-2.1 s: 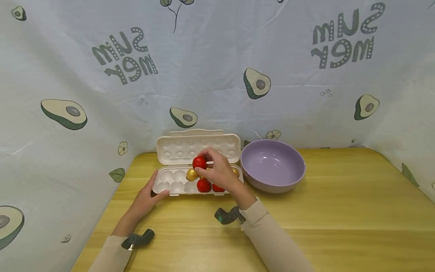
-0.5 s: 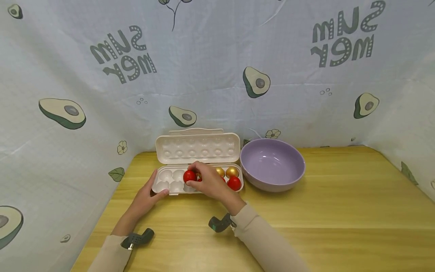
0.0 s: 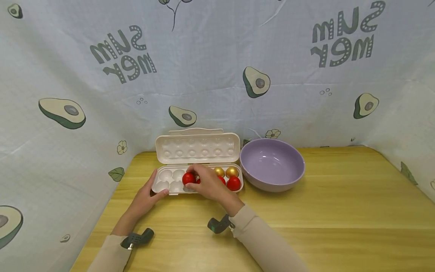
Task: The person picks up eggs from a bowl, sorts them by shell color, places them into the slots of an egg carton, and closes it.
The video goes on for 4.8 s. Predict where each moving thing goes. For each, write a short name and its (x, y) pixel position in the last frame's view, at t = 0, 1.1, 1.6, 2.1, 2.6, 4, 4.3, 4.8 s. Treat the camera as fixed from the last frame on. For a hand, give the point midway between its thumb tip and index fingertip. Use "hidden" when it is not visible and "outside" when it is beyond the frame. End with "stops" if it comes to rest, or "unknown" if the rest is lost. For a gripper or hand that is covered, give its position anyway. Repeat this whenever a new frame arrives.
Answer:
right hand: (193, 181) (193, 185) (194, 185) (194, 184) (195, 184) (213, 162) (217, 158) (228, 149)

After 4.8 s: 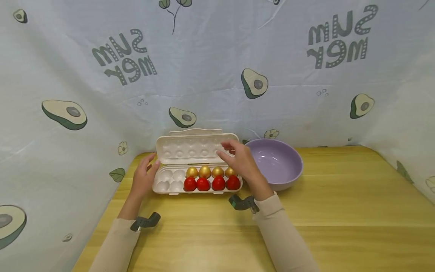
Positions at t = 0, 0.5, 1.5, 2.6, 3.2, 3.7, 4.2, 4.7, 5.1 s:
white plastic egg carton with hinged lid: (198, 165) (198, 165) (198, 165) (196, 165) (195, 165) (195, 166) (194, 170) (194, 174) (194, 177)
left hand: (164, 158) (162, 148) (156, 141) (161, 141) (159, 141) (160, 144) (157, 152) (157, 161) (158, 171)
right hand: (227, 149) (236, 141) (249, 138) (244, 138) (243, 138) (241, 145) (241, 146) (243, 154) (241, 165)

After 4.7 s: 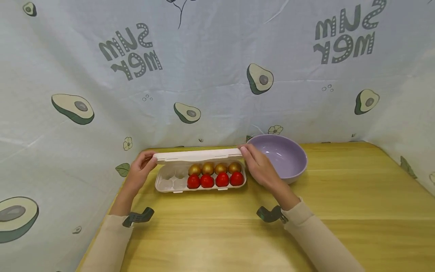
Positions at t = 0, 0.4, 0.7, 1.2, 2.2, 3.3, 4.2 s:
left hand: (163, 157) (164, 167) (167, 173) (177, 181) (186, 184) (184, 183) unknown
right hand: (248, 149) (246, 161) (243, 169) (241, 179) (239, 186) (237, 183) unknown

